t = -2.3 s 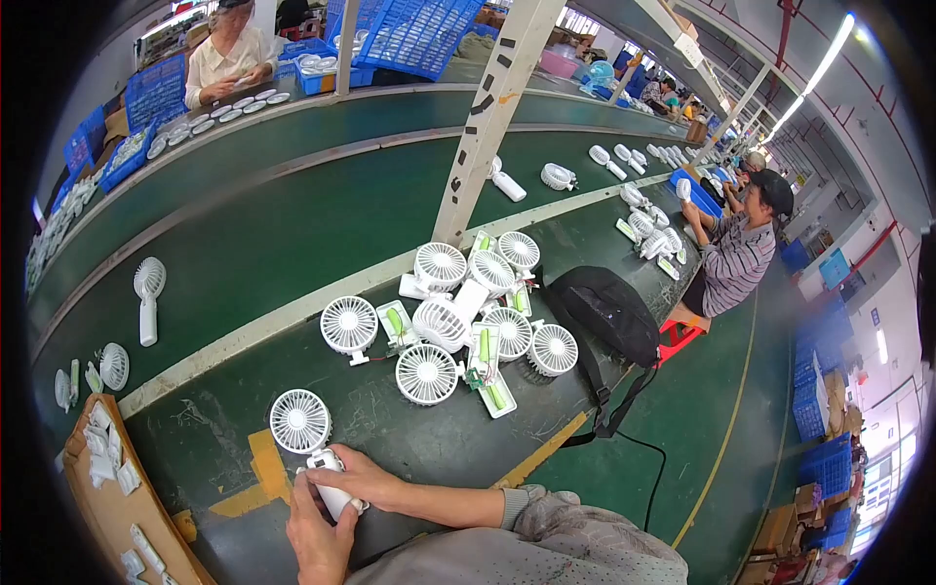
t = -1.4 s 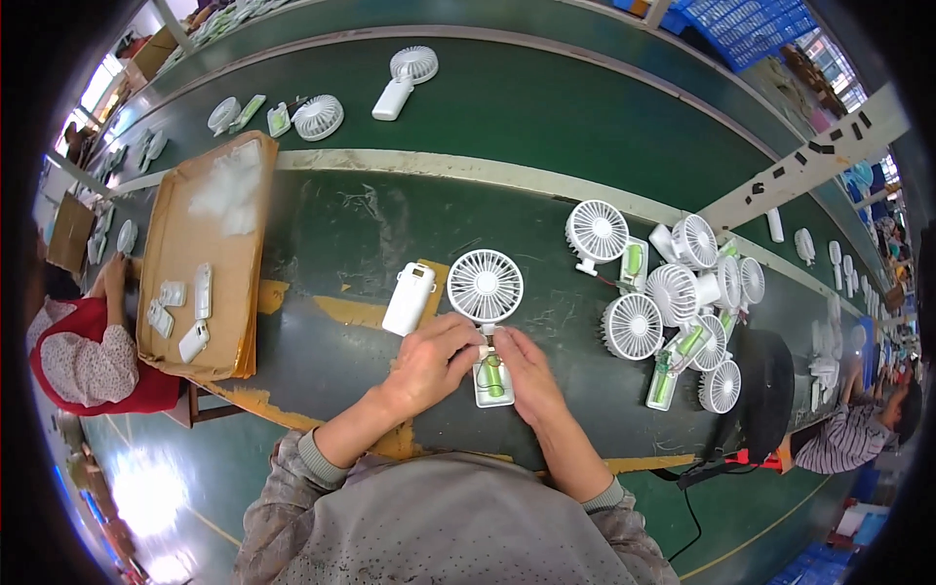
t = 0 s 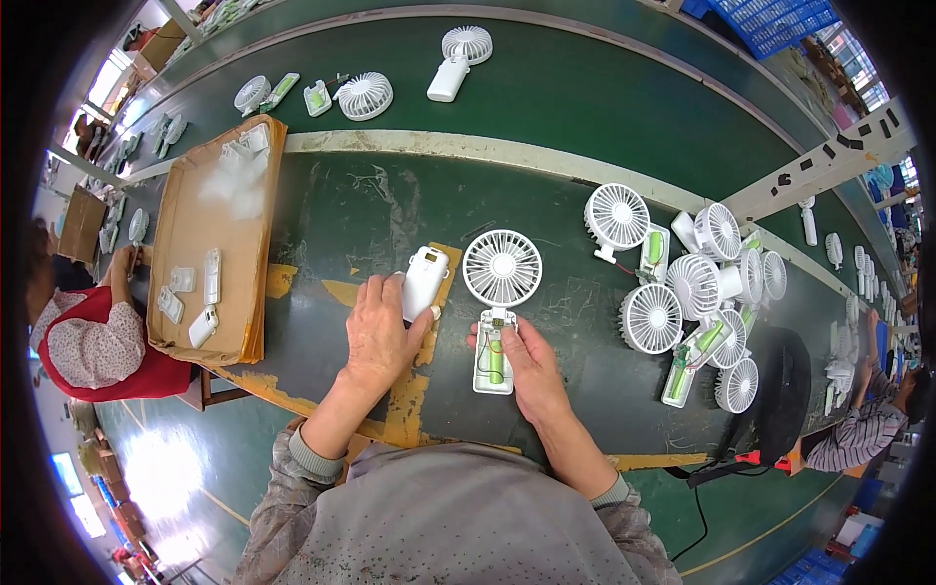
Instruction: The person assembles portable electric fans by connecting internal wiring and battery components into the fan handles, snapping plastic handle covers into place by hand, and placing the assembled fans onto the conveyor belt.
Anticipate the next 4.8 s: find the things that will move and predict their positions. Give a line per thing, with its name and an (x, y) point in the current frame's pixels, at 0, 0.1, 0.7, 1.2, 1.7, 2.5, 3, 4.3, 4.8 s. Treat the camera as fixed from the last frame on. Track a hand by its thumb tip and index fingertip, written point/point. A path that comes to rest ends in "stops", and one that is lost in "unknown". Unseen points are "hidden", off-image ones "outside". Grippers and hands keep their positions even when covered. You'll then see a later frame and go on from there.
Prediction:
white handheld fan: (499, 303) (500, 304) (512, 303) (509, 302) (498, 304) (517, 312) (622, 160) (672, 124) (672, 124)
white plastic handle cover: (423, 284) (422, 286) (483, 352) (481, 355) (481, 354) (490, 361) (615, 206) (677, 154) (677, 154)
white handheld fan: (351, 97) (351, 97) (351, 97) (351, 97) (351, 97) (351, 97) (351, 97) (473, 230) (453, 287)
left hand: (423, 313)/(399, 282) (422, 316)/(394, 287) (479, 388)/(458, 332) (477, 391)/(454, 338) (478, 393)/(456, 340) (490, 381)/(477, 371) (454, 265)/(444, 240) (387, 143)/(457, 148) (384, 235)/(434, 221)
right hand: (507, 328)/(489, 317) (506, 330)/(488, 318) (497, 341)/(489, 315) (491, 359)/(482, 313) (484, 349)/(484, 314) (509, 348)/(500, 317) (617, 200)/(634, 185) (468, 302)/(485, 250) (492, 358)/(485, 355)

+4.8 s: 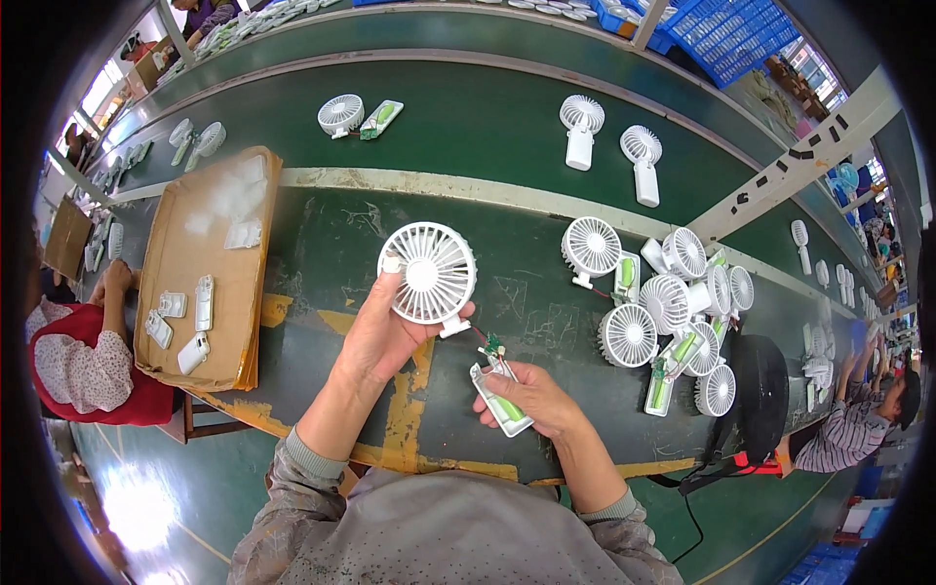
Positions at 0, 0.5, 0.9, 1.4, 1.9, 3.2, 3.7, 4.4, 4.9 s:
white handheld fan: (449, 313) (478, 355) (478, 356) (491, 341) (479, 347) stops
left hand: (391, 260)/(433, 250) (439, 314)/(466, 305) (442, 317)/(465, 313) (460, 361)/(457, 320) (464, 376)/(468, 357) (452, 382)/(454, 375) (456, 400)/(469, 369) (464, 395)/(484, 370) (460, 391)/(451, 389)
right hand: (487, 379)/(478, 379) (486, 388)/(477, 382) (480, 399)/(472, 387) (493, 363)/(479, 364) (488, 366)/(472, 368) (493, 367)/(470, 370) (478, 386)/(466, 365) (480, 383)/(470, 363) (486, 366)/(470, 366)

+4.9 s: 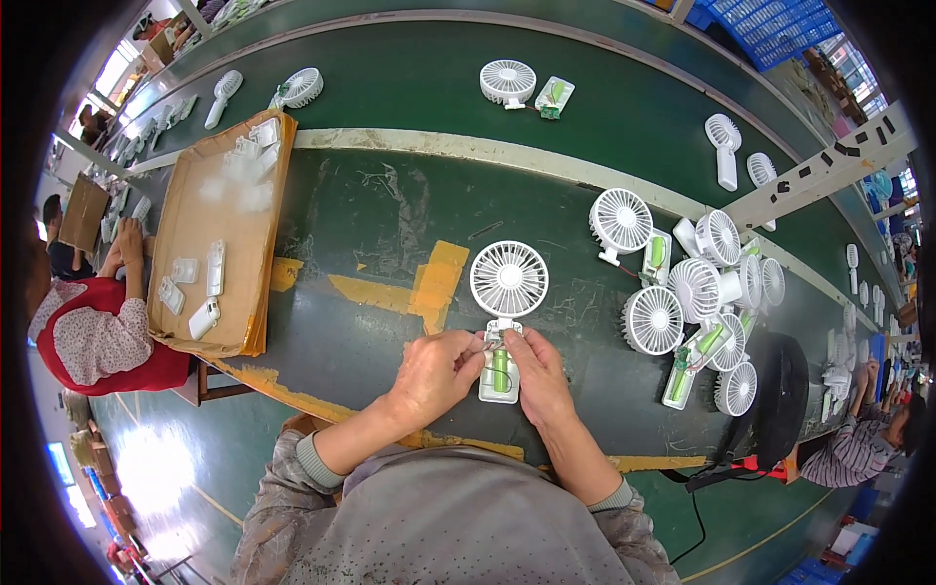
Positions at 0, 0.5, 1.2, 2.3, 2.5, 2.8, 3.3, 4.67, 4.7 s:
white handheld fan: (505, 314) (490, 320) (494, 305) (519, 309) (527, 308) (524, 304) (515, 307) (532, 291) (533, 287)
white plastic handle cover: (216, 268) (216, 268) hidden (496, 357) (496, 358) (494, 357) (491, 356) (498, 335) (497, 330)
left hand: (482, 358)/(473, 355) (482, 370)/(494, 351) (246, 271)/(236, 247) (487, 393)/(468, 335) (488, 392)/(467, 335) (486, 391)/(462, 339) (482, 395)/(465, 342) (490, 366)/(480, 358) (489, 360)/(479, 349)
right hand: (511, 332)/(493, 332) (522, 330)/(510, 327) (511, 327)/(494, 321) (515, 347)/(494, 320) (509, 357)/(487, 323) (504, 362)/(486, 321) (489, 348)/(483, 323) (512, 330)/(501, 306) (513, 326)/(501, 303)

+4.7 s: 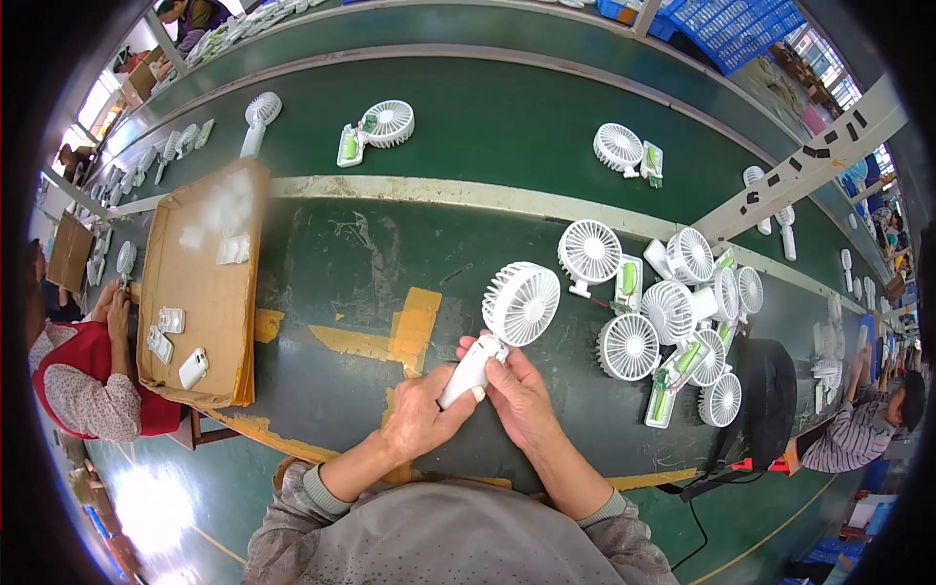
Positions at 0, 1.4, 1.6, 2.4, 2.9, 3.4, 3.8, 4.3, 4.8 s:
white handheld fan: (503, 333) (528, 130) stops
white plastic handle cover: (474, 373) (518, 156) stops
white handheld fan: (377, 129) (454, 138) (492, 300) (467, 363) (454, 380) (477, 384) (476, 374) (478, 358) (480, 358)
left hand: (472, 396)/(462, 384) (438, 112)/(460, 122) (449, 225)/(500, 240) (460, 340)/(429, 273) (434, 368)/(420, 303) (471, 352)/(449, 312) (460, 355)/(441, 308) (461, 387)/(464, 368) (454, 385)/(453, 379)
right hand: (492, 362)/(479, 339) (502, 359)/(493, 342) (509, 369)/(549, 313) (486, 408)/(478, 400) (506, 388)/(494, 404) (487, 407)/(478, 404) (489, 390)/(475, 396) (488, 370)/(469, 375) (506, 363)/(472, 369)

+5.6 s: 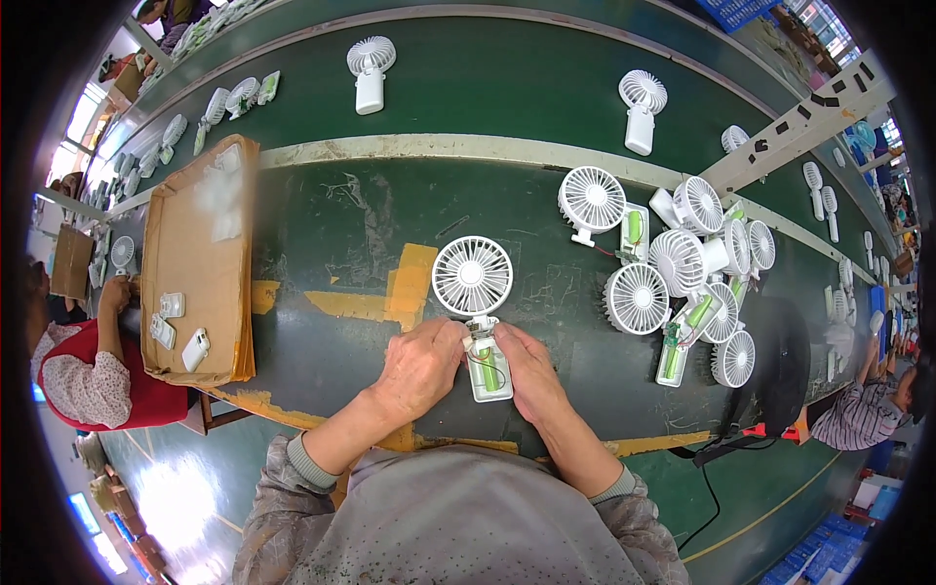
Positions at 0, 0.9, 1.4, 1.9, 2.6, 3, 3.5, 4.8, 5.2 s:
white plastic handle cover: (226, 227) (226, 227) (226, 227) (226, 227) (226, 227) (226, 227) hidden (441, 341) (473, 347)
left hand: (457, 342)/(459, 339) (461, 369)/(478, 333) (466, 369)/(478, 341) (465, 343)/(475, 308) (472, 355)/(470, 345) (470, 362)/(471, 344) (243, 242)/(240, 211) (443, 375)/(413, 330) (469, 382)/(446, 325)
right hand: (499, 328)/(476, 329) (480, 355)/(471, 327) (482, 354)/(474, 327) (485, 325)/(473, 330) (488, 308)/(478, 317) (491, 307)/(480, 310) (499, 305)/(489, 310) (493, 309)/(476, 311) (494, 333)/(469, 308)

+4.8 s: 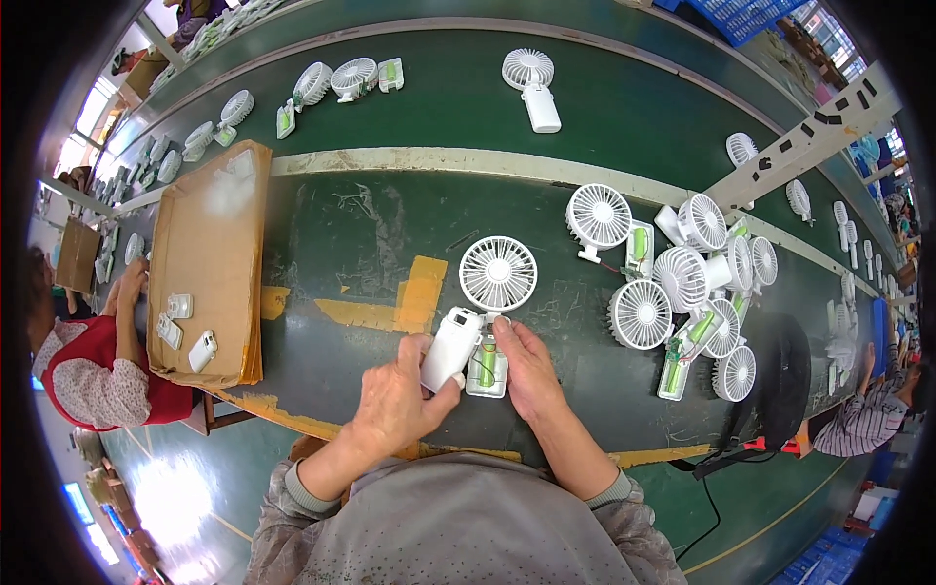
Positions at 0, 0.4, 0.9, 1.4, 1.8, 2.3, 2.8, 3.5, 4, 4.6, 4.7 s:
white handheld fan: (494, 309) (497, 310) (491, 310) (492, 312) (500, 316) (510, 222) (520, 63) (565, 77) stops
white plastic handle cover: (450, 350) (485, 356) (481, 357) (479, 360) (481, 369) (480, 269) (514, 91) (552, 100) stops
white handheld fan: (364, 78) (364, 78) (364, 78) (364, 78) (364, 78) (364, 78) (364, 78) (455, 62) (475, 99) (450, 324) (444, 343)
left hand: (450, 384)/(422, 338) (476, 390)/(455, 334) (477, 394)/(455, 342) (481, 383)/(457, 353) (482, 388)/(464, 384) (477, 301)/(474, 285) (509, 126)/(504, 101) (471, 124)/(461, 122) (481, 150)/(462, 140) (462, 250)/(467, 211) (456, 258)/(469, 231)
right hand: (501, 321)/(484, 322) (502, 344)/(478, 319) (491, 359)/(472, 320) (489, 344)/(475, 323) (497, 354)/(483, 325) (506, 306)/(490, 289) (484, 321)/(471, 307) (484, 321)/(471, 308) (482, 320)/(469, 307) (496, 347)/(491, 300) (482, 371)/(463, 332)

